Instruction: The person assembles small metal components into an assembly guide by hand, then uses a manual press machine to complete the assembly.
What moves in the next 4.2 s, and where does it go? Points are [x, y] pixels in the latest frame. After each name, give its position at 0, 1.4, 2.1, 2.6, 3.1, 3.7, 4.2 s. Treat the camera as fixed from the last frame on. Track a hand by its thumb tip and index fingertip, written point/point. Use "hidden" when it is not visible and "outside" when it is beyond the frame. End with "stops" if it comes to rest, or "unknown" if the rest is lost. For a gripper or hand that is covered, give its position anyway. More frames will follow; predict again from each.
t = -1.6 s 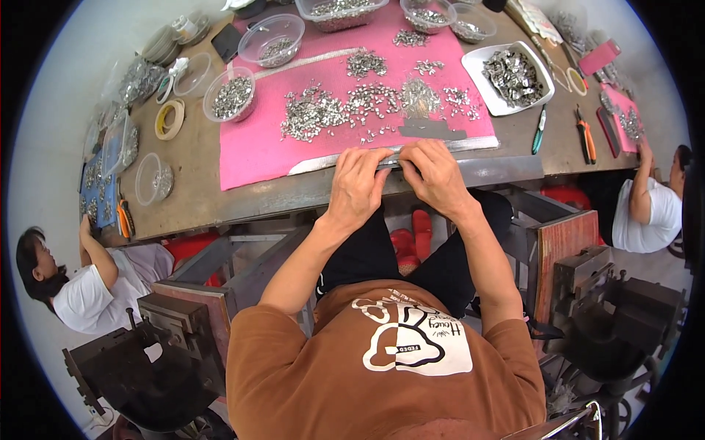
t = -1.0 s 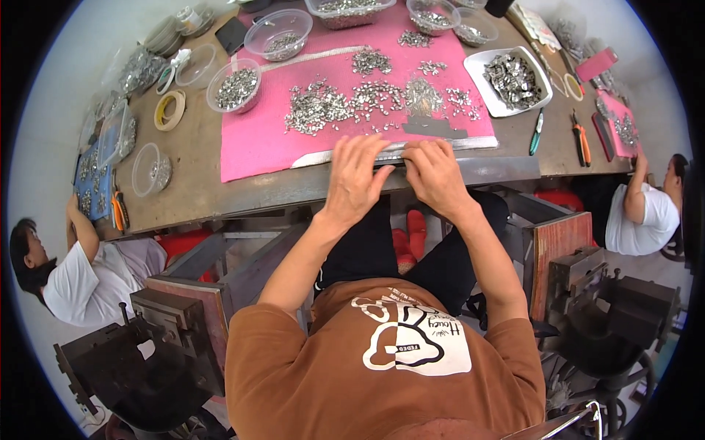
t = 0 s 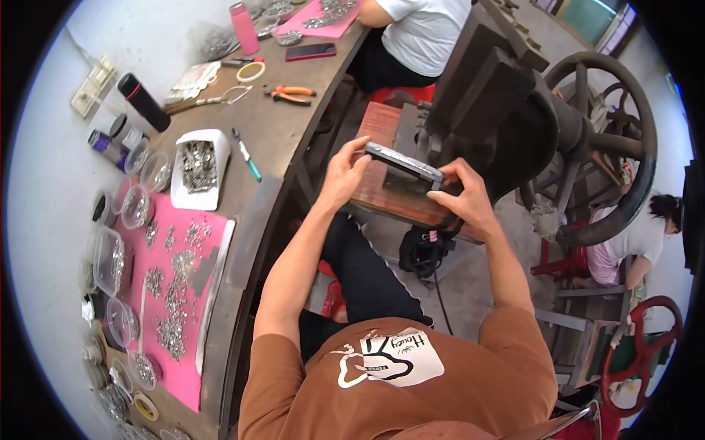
long metal assembly guide: [403, 166] [425, 149] [423, 150] [422, 151] [429, 166] [273, 238] [224, 296]
dark press handwheel: [589, 148] [595, 159] [594, 155] [590, 155] [582, 143] [529, 217] [529, 217]
left hand: [367, 161]/[366, 139] [437, 185]/[425, 140] unknown
right hand: [427, 199]/[435, 177] [645, 127]/[642, 135] [643, 118]/[642, 109] [654, 130]/[672, 123] [645, 118]/[653, 106] [303, 222]/[282, 208] [241, 279]/[220, 274]

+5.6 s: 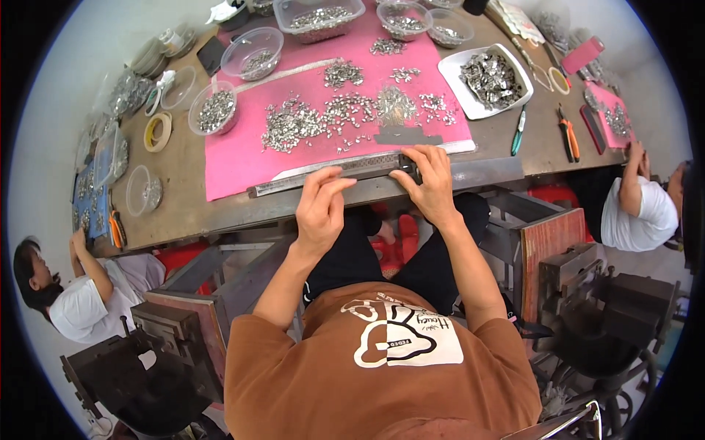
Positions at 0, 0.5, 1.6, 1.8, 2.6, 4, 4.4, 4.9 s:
long metal assembly guide: [358, 170] [366, 173] [372, 170] [372, 170] [380, 167] [370, 170] [379, 167] [377, 166]
silver linked metal strip: [363, 165] [381, 153] hidden hidden hidden hidden hidden hidden
left hand: [340, 193]/[343, 178] [355, 184]/[348, 161] [407, 129]/[407, 124] [383, 148]/[383, 146] [384, 165]/[380, 155] [383, 164]/[374, 153] [378, 164]/[373, 152] [368, 159]/[372, 148]
right hand: [397, 172]/[407, 149] [418, 142]/[413, 134] [432, 142]/[432, 137] [430, 144]/[434, 141] [434, 128]/[436, 126] [407, 131]/[407, 126] [406, 83]/[412, 82] [417, 134]/[421, 132]

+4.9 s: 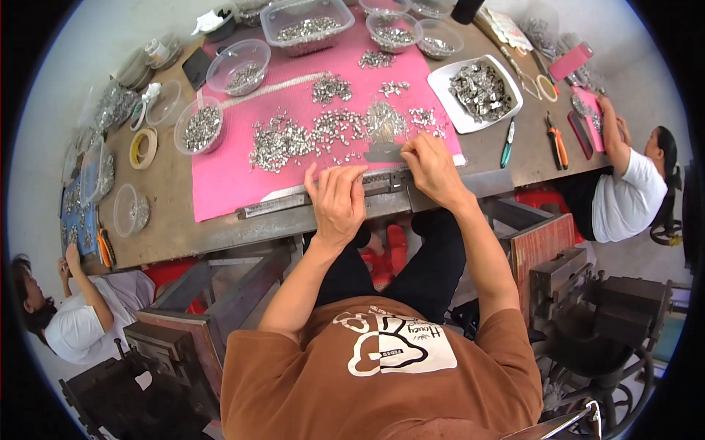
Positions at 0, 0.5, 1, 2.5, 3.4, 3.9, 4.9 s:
long metal assembly guide: [367, 185] [366, 187] [367, 186] [317, 197] stops
left hand: [358, 178]/[362, 167] [356, 180]/[360, 169] [358, 178]/[362, 168] [299, 163]/[296, 158] [293, 160]/[291, 155] [299, 165]/[298, 161] [313, 163]/[310, 140]
right hand: [406, 151]/[411, 148] [417, 157]/[418, 155] [393, 181]/[394, 176] [312, 159]/[310, 156] [308, 159]/[305, 157] [327, 160]/[328, 158] [342, 179]/[340, 174]

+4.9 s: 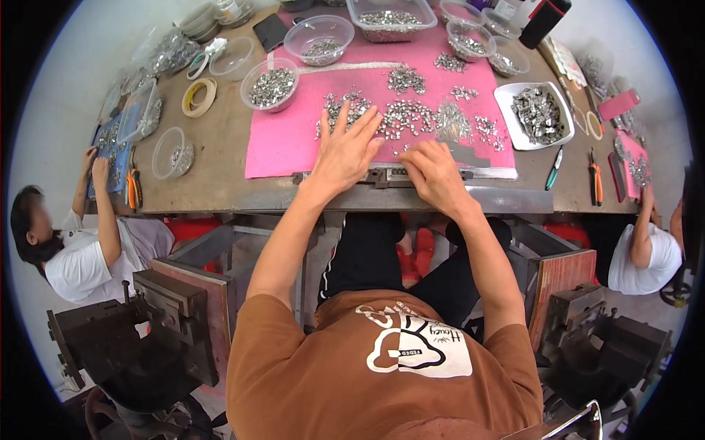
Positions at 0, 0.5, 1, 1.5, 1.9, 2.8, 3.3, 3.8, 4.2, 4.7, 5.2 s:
left hand: [379, 144]/[379, 121] [359, 158]/[363, 146] [359, 153]/[356, 149] [360, 153]/[357, 149] [352, 154]/[350, 150] [352, 151]/[351, 149] [353, 149]/[352, 148] [404, 173]/[403, 169] [371, 156]/[371, 151] [358, 151]/[356, 147] [365, 144]/[364, 142]
right hand: [404, 165]/[403, 160] [389, 139]/[394, 137] [395, 141]/[393, 137] [388, 137]/[388, 135] [410, 155]/[410, 152] [410, 170]/[408, 166] [374, 142]/[376, 138] [419, 172]/[423, 168] [418, 172]/[418, 168] [368, 142]/[365, 139] [427, 147]/[430, 146]

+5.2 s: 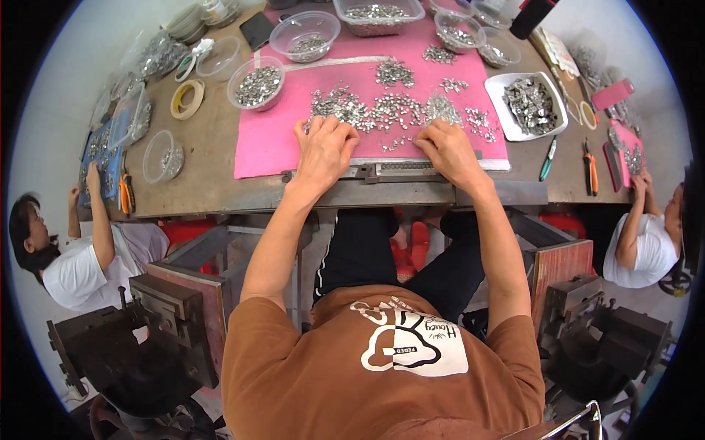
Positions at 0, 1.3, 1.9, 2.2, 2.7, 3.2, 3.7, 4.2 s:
left hand: [354, 139]/[353, 137] [373, 144]/[371, 120] [355, 152]/[358, 137] [357, 138]/[360, 131] [360, 139]/[360, 134] [362, 135]/[361, 131] [372, 154]/[372, 151] [410, 168]/[409, 164]
right hand: [417, 141]/[421, 139] [419, 168]/[421, 164] [418, 174]/[417, 167] [397, 152]/[395, 145] [378, 140]/[377, 135] [377, 139]/[377, 135] [400, 133]/[403, 131] [422, 168]/[425, 164]

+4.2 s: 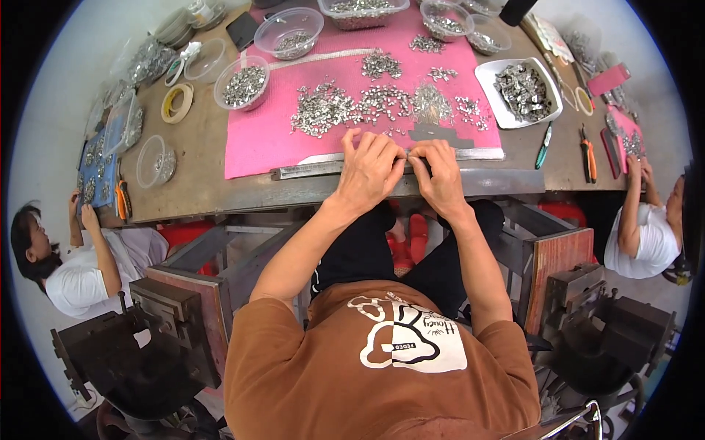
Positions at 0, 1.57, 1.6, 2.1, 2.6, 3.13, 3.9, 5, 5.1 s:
left hand: [400, 160]/[399, 156] [383, 161]/[381, 135] [387, 161]/[386, 135] [379, 166]/[378, 140] [394, 163]/[382, 128] [377, 140]/[376, 135] [381, 144]/[379, 141] [391, 163]/[387, 154] [391, 162]/[386, 153]
right hand: [412, 159]/[415, 155] [422, 146]/[422, 139] [419, 141]/[419, 133] [390, 126]/[379, 110] [403, 149]/[390, 134] [405, 138]/[406, 133] [402, 137]/[404, 134] [394, 130]/[395, 126] [394, 129]/[396, 126]

